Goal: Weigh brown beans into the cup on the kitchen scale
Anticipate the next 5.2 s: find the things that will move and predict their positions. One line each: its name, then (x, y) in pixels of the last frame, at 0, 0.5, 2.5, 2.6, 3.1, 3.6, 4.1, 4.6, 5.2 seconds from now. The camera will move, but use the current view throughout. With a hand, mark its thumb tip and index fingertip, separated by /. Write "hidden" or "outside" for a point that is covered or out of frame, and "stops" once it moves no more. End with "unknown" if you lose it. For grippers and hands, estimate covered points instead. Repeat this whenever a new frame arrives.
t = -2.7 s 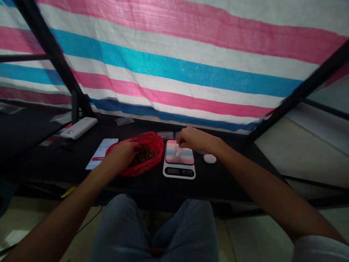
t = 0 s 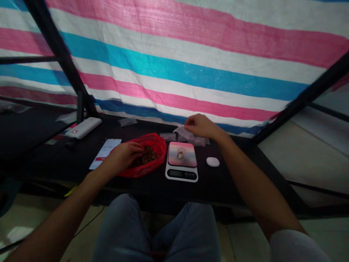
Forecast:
small clear plastic bag: (183, 132) (145, 122) stops
left hand: (140, 153)/(144, 153) (156, 148)/(161, 147) (148, 159)/(156, 155) (150, 158)/(158, 156) (155, 155)/(161, 155) (147, 152)/(153, 152) (148, 151)/(153, 152) (149, 150)/(156, 150) (180, 147)/(183, 149)
right hand: (185, 127)/(184, 129) (188, 128)/(186, 129) (204, 160)/(200, 164) stops

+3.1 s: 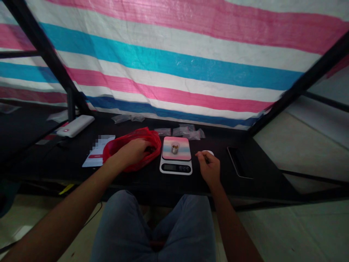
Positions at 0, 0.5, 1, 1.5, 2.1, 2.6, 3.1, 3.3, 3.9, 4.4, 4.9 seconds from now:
left hand: (149, 150)/(155, 150) (140, 147)/(147, 148) (141, 147)/(147, 147) (143, 146)/(149, 145) (173, 141)/(177, 144) (174, 144)/(178, 147) (178, 145)/(183, 144) (180, 143)/(184, 145) (145, 147)/(148, 146) (143, 147)/(148, 149) (162, 141)/(165, 142)

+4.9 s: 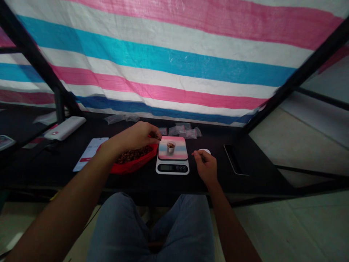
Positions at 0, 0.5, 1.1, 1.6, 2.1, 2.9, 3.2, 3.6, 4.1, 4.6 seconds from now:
left hand: (157, 141)/(161, 142) (170, 145)/(175, 145) (170, 144)/(177, 141) (171, 143)/(177, 142) (172, 143)/(178, 141) (166, 141)/(170, 135) (173, 140)/(177, 136) (166, 138)/(169, 137) (154, 152)/(157, 152) (149, 144)/(152, 145)

